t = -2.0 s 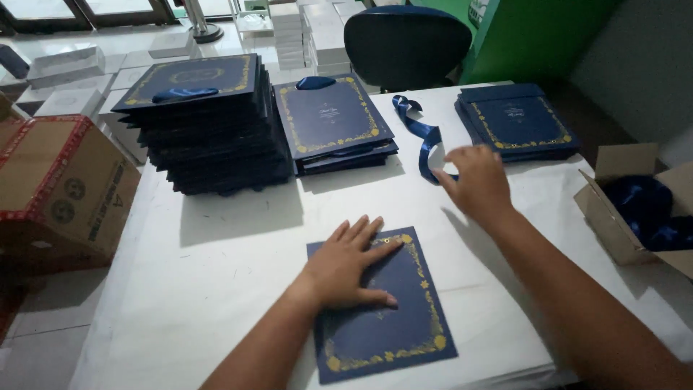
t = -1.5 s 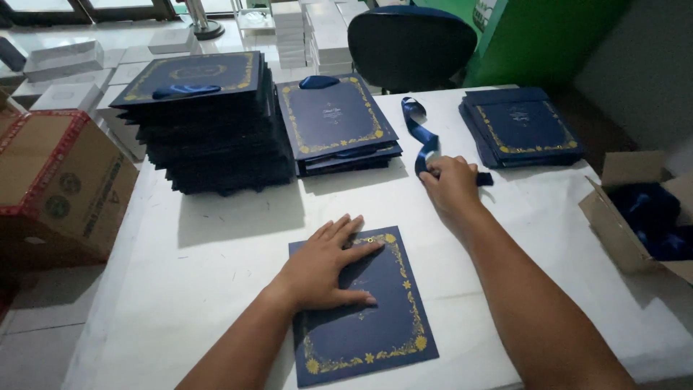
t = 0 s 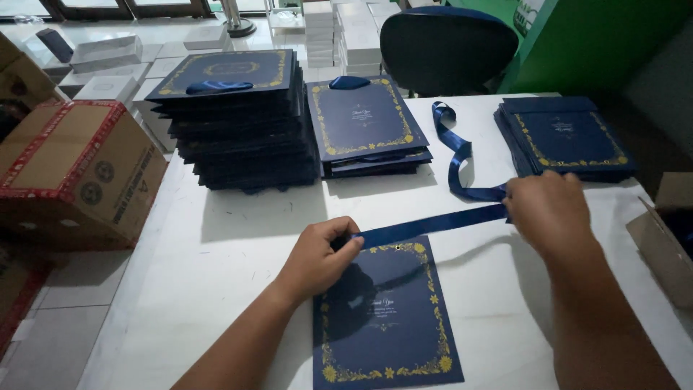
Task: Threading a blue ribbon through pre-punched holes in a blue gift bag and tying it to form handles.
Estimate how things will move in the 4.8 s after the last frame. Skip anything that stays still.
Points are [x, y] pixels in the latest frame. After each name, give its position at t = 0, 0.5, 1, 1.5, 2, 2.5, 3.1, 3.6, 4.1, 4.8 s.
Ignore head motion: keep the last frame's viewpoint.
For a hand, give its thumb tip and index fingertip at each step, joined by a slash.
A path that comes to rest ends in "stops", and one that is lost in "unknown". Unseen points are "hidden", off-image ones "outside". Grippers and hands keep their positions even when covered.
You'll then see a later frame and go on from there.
navy gift bag with gold floral border: [383, 309] [383, 309] [383, 309] [383, 309] [383, 309] [383, 309] [383, 309] [383, 309] [383, 309] [366, 308]
blue satin ribbon: [444, 221] [481, 237] [485, 242] [488, 244] [489, 244] [487, 244] [487, 239] [486, 242] [490, 241] [503, 263]
left hand: [363, 238]/[361, 247] [379, 238]/[370, 247] [369, 228]/[368, 207] [373, 235]/[376, 227] [372, 231]/[375, 223] [367, 235]/[374, 228] [369, 243]/[375, 238] [367, 238]/[369, 213] [380, 225]/[379, 223] [363, 250]/[358, 234]
right hand: [511, 203]/[511, 204] [373, 239]/[370, 218] [383, 230]/[379, 226] [377, 230]/[377, 227] [380, 230]/[376, 228] [379, 233]/[371, 230] [375, 240]/[378, 241] [379, 230]/[378, 230] [382, 225]/[384, 224] [379, 257]/[381, 258]

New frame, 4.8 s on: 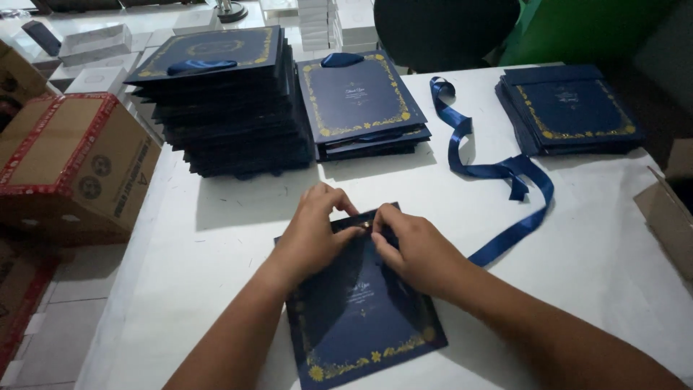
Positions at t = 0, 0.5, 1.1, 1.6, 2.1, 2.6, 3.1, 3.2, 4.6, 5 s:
navy gift bag with gold floral border: [360, 292] [371, 305] [373, 308] [375, 307] [374, 308] [387, 314] [392, 318] [392, 315] [389, 313] [369, 298]
blue satin ribbon: [501, 242] [494, 236] [495, 236] [494, 236] [494, 236] [495, 236] [475, 242] [479, 236] [448, 267] [392, 231]
left hand: [358, 234]/[353, 218] [354, 245]/[354, 234] [348, 237]/[359, 233] [359, 244]/[361, 232] [356, 242]/[361, 231] [359, 242]/[361, 229] [329, 206]/[331, 194] [333, 205]/[332, 186] [389, 284]/[379, 217] [392, 262]/[393, 207]
right hand: [373, 240]/[376, 241] [364, 237]/[371, 239] [365, 239]/[370, 242] [367, 237]/[372, 243] [366, 241]/[368, 244] [360, 250]/[363, 224] [363, 271]/[361, 236] [369, 253]/[367, 225] [379, 203]/[401, 210] [398, 240]/[397, 240]

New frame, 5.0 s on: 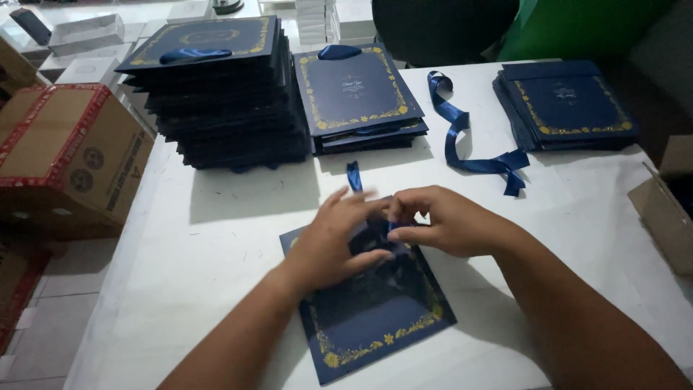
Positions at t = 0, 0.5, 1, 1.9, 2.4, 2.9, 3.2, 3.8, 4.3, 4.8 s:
blue satin ribbon: [390, 225] [367, 195] [359, 194] [293, 209] [320, 192] [347, 220] [345, 218] [387, 211] [383, 211] [380, 214]
left hand: [389, 256]/[391, 201] [350, 201]/[343, 180] [359, 203]/[351, 216] [219, 157]/[221, 176] [241, 166]/[273, 150] [367, 227]/[397, 191] [361, 219]/[384, 175] [368, 208]/[367, 201] [366, 207]/[358, 178] [364, 207]/[366, 194]
right hand: [395, 235]/[395, 235] [375, 223]/[377, 222] [367, 214]/[353, 206] [362, 226]/[349, 200] [361, 222]/[357, 189] [373, 232]/[354, 219] [365, 228]/[363, 230] [389, 207]/[392, 163] [367, 217]/[369, 189] [375, 200]/[369, 199]

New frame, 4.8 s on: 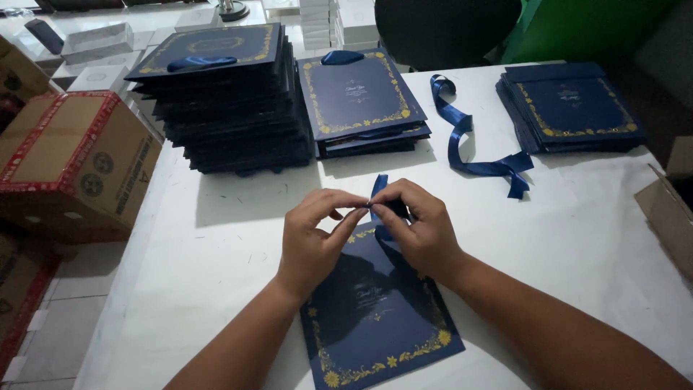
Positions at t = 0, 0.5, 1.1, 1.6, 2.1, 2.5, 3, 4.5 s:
left hand: [365, 210]/[367, 197] [362, 217]/[366, 209] [359, 211]/[361, 202] [360, 208]/[362, 199] [357, 210]/[360, 201] [355, 216]/[363, 208] [358, 217]/[362, 213] [349, 228]/[351, 221]
right hand: [375, 203]/[370, 202] [374, 212]/[367, 209] [377, 206]/[370, 204] [371, 205]/[369, 208] [372, 205]/[368, 205] [375, 217]/[364, 213] [367, 217]/[370, 219] [366, 214]/[370, 211]

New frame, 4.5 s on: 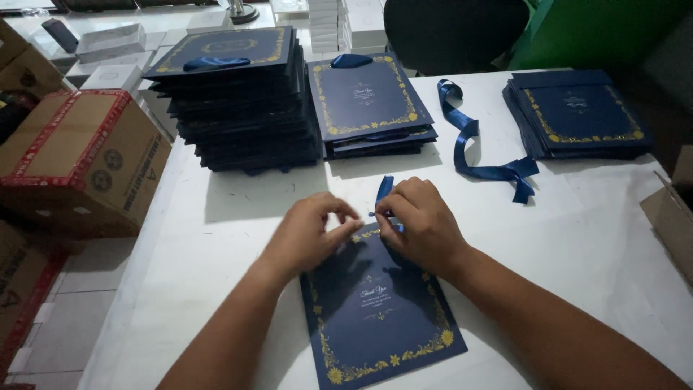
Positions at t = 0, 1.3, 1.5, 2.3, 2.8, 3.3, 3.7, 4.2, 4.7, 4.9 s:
navy gift bag with gold floral border: [376, 300] [415, 283] [414, 283] [421, 285] [430, 303] [433, 311] [407, 324] [393, 319] stops
blue satin ribbon: [389, 216] [437, 219] [438, 219] [437, 220] [368, 254] [389, 247] [381, 255] [375, 259] [379, 261] [381, 262]
left hand: [356, 227]/[358, 220] [363, 222]/[367, 230] [350, 233]/[376, 230] [361, 254]/[377, 233] [320, 205]/[317, 192] [354, 233]/[326, 252] [351, 221]/[338, 229] [346, 200]/[330, 218] [370, 238]/[359, 241] [371, 249]/[367, 247]
right hand: [373, 214]/[377, 211] [368, 239]/[375, 241] [372, 238]/[377, 243] [369, 249]/[380, 249] [347, 286]/[379, 255] [406, 197]/[416, 205] [398, 229]/[405, 232] [394, 191]/[403, 198] [390, 233]/[406, 238] [387, 232]/[402, 235]

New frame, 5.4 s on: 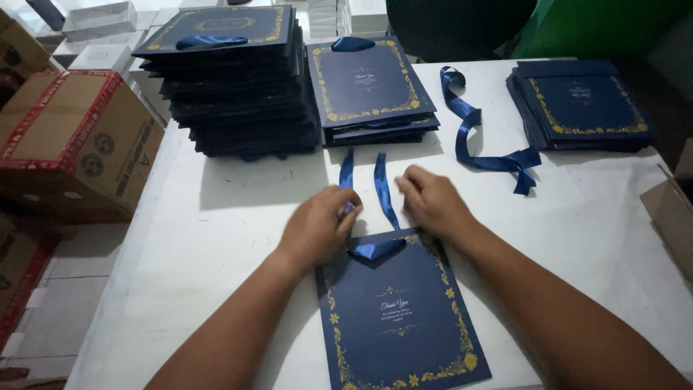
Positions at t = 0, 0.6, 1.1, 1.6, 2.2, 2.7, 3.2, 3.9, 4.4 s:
navy gift bag with gold floral border: [397, 309] [396, 306] [384, 294] [380, 289] [388, 305] stops
blue satin ribbon: [376, 248] [374, 246] [373, 232] [370, 229] [370, 239] stops
left hand: [357, 214]/[359, 211] [351, 204]/[333, 200] [345, 180]/[342, 183] [360, 167]/[344, 155] [347, 170]/[346, 153] [341, 163]/[339, 150] [356, 164]/[363, 161] [346, 162]/[349, 147] [357, 171]/[355, 165]
right hand: [394, 180]/[400, 193] [376, 189]/[386, 193] [382, 165]/[386, 172] [371, 167]/[374, 150] [357, 167]/[356, 152] [356, 170]/[352, 163] [359, 154]/[366, 157] [351, 159]/[346, 157] [350, 174]/[344, 175]

